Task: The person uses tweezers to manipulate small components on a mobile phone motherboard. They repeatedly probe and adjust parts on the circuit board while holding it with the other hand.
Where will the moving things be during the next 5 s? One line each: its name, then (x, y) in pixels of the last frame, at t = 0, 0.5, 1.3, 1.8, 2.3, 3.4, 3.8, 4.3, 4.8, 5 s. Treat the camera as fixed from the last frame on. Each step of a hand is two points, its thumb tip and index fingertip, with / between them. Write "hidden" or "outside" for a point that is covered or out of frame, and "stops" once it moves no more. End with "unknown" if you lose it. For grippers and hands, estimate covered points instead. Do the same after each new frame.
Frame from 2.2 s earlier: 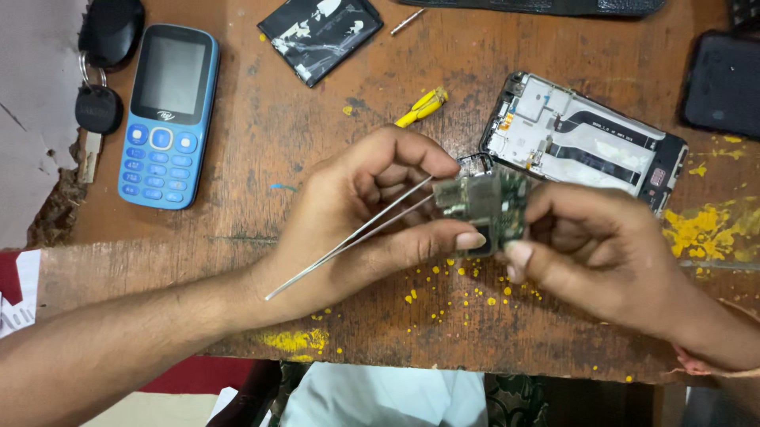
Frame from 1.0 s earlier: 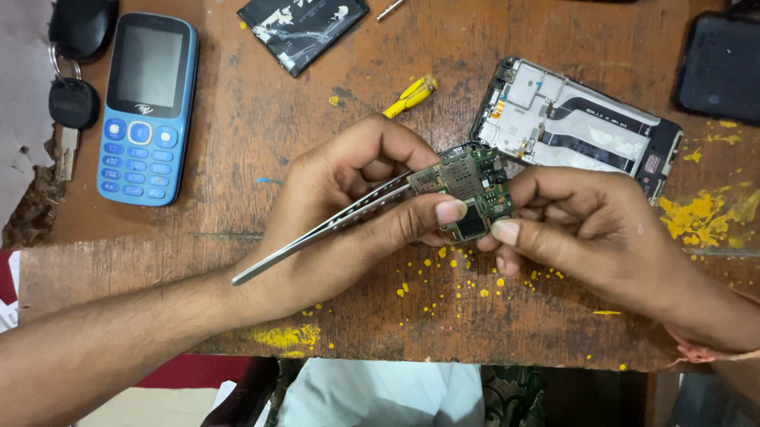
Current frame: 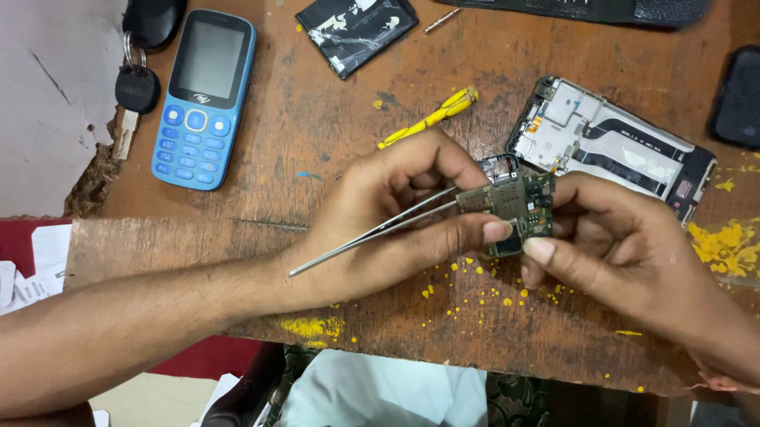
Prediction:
metal tweezers: (378, 231) (424, 255) (414, 246) (429, 243) (432, 239) (422, 251) (424, 251) (425, 254) (417, 246) (412, 248)
green phone motherboard: (513, 211) (527, 235) (510, 233) (513, 229) (504, 231) (496, 240) stops
left hand: (486, 234)/(477, 196) (488, 241)/(497, 212) (450, 228)/(507, 199) (475, 222)/(505, 195) (474, 225)/(503, 198) (474, 227)/(499, 204) (468, 231)/(501, 205) (483, 230)/(497, 209) (486, 216)/(500, 196) (500, 218)/(500, 192)
right hand: (541, 250)/(527, 228) (544, 252)/(561, 230) (512, 273)/(531, 190) (520, 253)/(526, 202) (521, 239)/(531, 210) (525, 241)/(532, 214) (526, 239)/(532, 216) (519, 250)/(534, 216) (525, 239)/(534, 220) (523, 236)/(533, 216)

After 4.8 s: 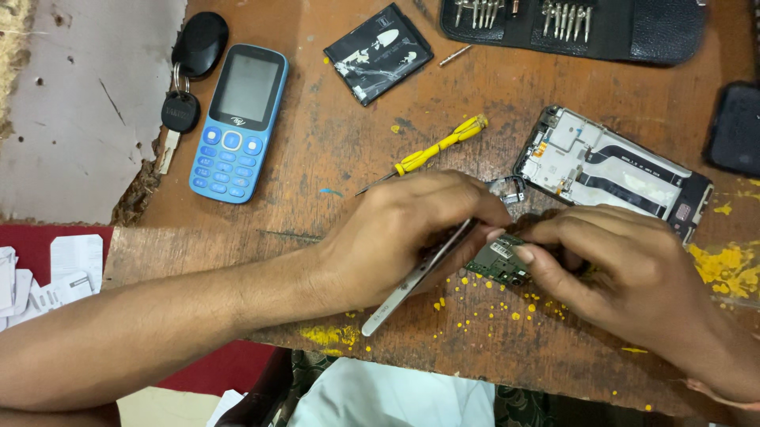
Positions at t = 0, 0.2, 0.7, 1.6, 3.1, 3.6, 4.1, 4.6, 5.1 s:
metal tweezers: (427, 263) (423, 264) (429, 265) (419, 270) (431, 279) (411, 298) (420, 317) (432, 290) (402, 274)
left hand: (489, 237)/(500, 219) (500, 238)/(500, 216) (492, 238)/(494, 220) (479, 241)/(489, 219) (485, 275)/(471, 261) (475, 288)/(448, 273) (461, 320)/(469, 293) (468, 298)/(462, 273) (444, 282)/(440, 264)
right hand: (526, 261)/(534, 244) (524, 259)/(534, 240) (527, 262)/(539, 248) (513, 307)/(529, 240) (511, 310)/(522, 214) (507, 319)/(504, 216) (508, 317)/(496, 217) (506, 319)/(509, 210) (504, 324)/(500, 213)

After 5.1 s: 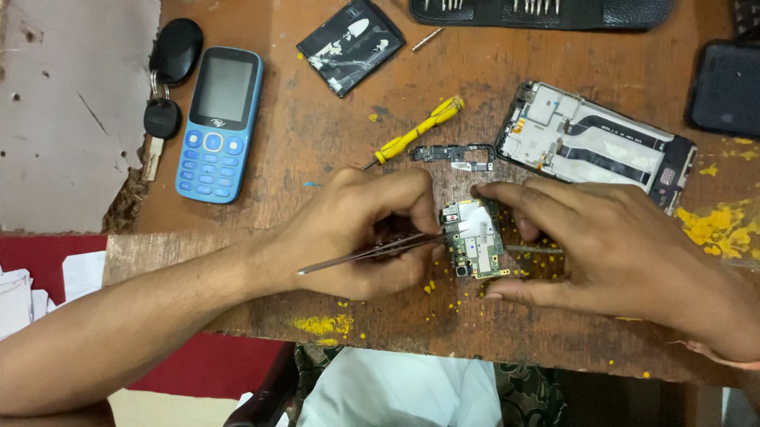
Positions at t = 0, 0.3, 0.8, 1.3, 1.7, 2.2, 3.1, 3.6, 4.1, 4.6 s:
metal tweezers: (378, 251) (372, 252) (369, 261) (372, 269) (371, 268) (372, 263) (374, 268) (376, 266) (378, 249) (380, 256)
green phone motherboard: (473, 238) (473, 237) (474, 239) (476, 241) (479, 242) (475, 248) (478, 246) (481, 246) (479, 223) (483, 223)
left hand: (420, 257)/(414, 239) (418, 258)/(400, 239) (404, 261)/(397, 249) (412, 267)/(403, 253) (409, 264)/(400, 246) (416, 259)/(402, 240) (416, 260)/(408, 241) (414, 260)/(406, 241) (417, 245)/(403, 228) (413, 253)/(408, 231)
right hand: (491, 298)/(483, 189) (492, 290)/(484, 194) (493, 300)/(496, 188) (494, 295)/(490, 191) (515, 270)/(497, 188) (524, 250)/(475, 227) (512, 247)/(486, 207) (503, 295)/(491, 205) (516, 230)/(518, 190) (510, 257)/(502, 188)

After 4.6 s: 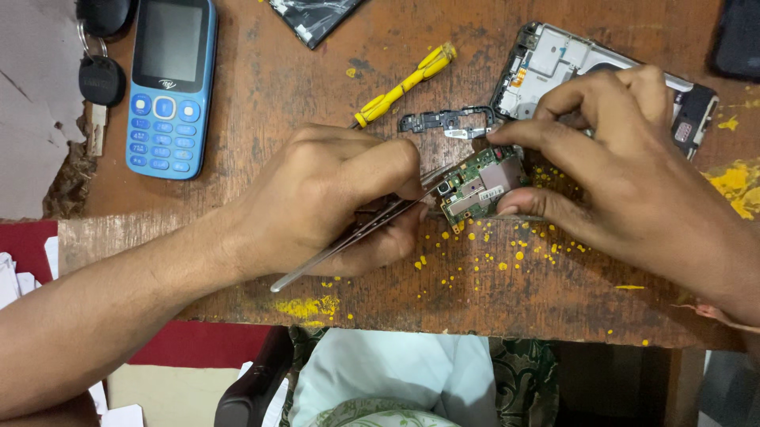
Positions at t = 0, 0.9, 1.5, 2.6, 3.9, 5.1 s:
metal tweezers: (362, 232) (353, 251) (365, 252) (374, 234) stops
green phone motherboard: (481, 186) (482, 237) (484, 199) (461, 219) (460, 220) (460, 226)
left hand: (402, 227)/(395, 202) (395, 238)/(383, 218) (393, 229)/(391, 219) (428, 226)/(413, 213) (427, 234)/(415, 217) (429, 234)/(411, 219)
right hand: (511, 224)/(503, 145) (528, 306)/(503, 199) (509, 257)/(514, 168) (488, 270)/(507, 222) (489, 269)/(510, 226) (487, 281)/(500, 241)

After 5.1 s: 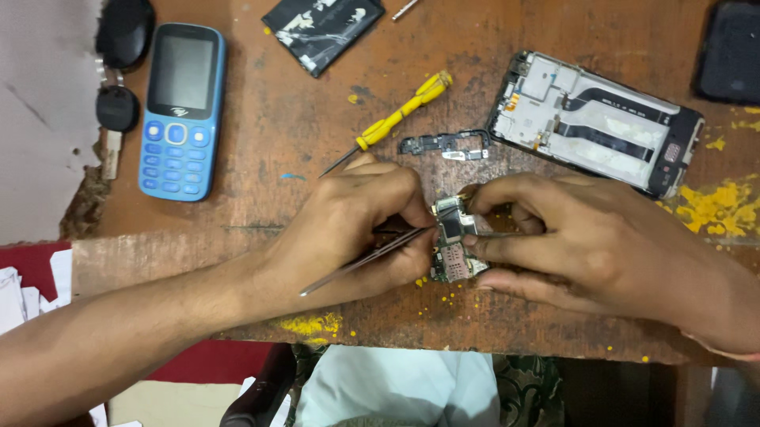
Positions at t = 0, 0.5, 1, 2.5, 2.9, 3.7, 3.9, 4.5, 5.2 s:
metal tweezers: (370, 256) (386, 241) (495, 230) (378, 256) (377, 252) (373, 253) (376, 256) (387, 262) (393, 270)
green phone motherboard: (457, 241) (465, 243) (552, 248) (460, 245) (460, 245) (460, 242) (459, 244) (462, 241) (465, 247)
left hand: (427, 250)/(409, 237) (443, 241)/(419, 222) (524, 249)/(513, 217) (434, 253)/(416, 239) (434, 249)/(418, 236) (429, 248)/(413, 235) (428, 252)/(412, 240) (426, 263)/(415, 246) (427, 278)/(423, 261)
right hand: (485, 294)/(496, 255) (502, 295)/(500, 243) (571, 309)/(570, 262) (493, 297)/(497, 250) (490, 297)/(500, 251) (494, 293)/(486, 225) (492, 294)/(489, 233) (499, 297)/(519, 253) (493, 302)/(497, 231)

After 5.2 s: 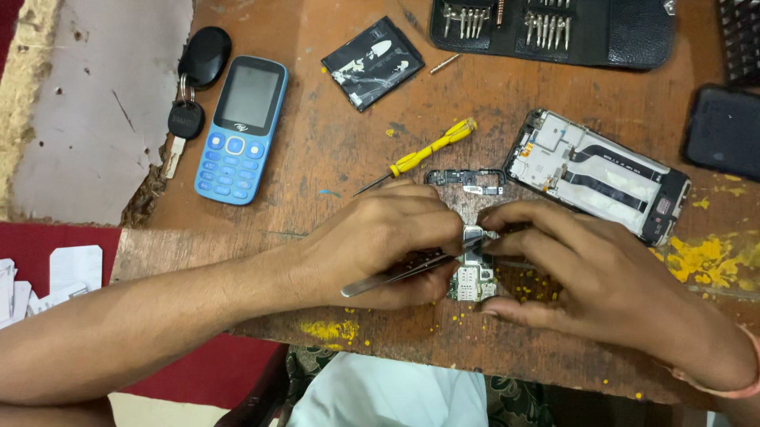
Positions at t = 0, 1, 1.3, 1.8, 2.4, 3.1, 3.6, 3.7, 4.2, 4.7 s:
metal tweezers: (413, 267) (405, 277) (401, 279) (398, 283) (401, 282) (394, 283) (386, 248) (389, 249) (387, 254) (391, 273)
left hand: (442, 279)/(440, 260) (443, 287)/(443, 274) (437, 284)/(435, 277) (440, 286)/(436, 277) (436, 288)/(432, 280) (429, 290)/(425, 283) (427, 265)/(430, 245) (430, 267)/(427, 249) (430, 269)/(428, 255) (431, 274)/(429, 259)
right hand: (496, 315)/(503, 252) (496, 311)/(483, 225) (496, 303)/(483, 233) (495, 304)/(485, 238) (500, 303)/(485, 234) (504, 306)/(491, 215) (497, 300)/(485, 212) (497, 300)/(482, 217) (499, 299)/(474, 218) (494, 297)/(479, 225)

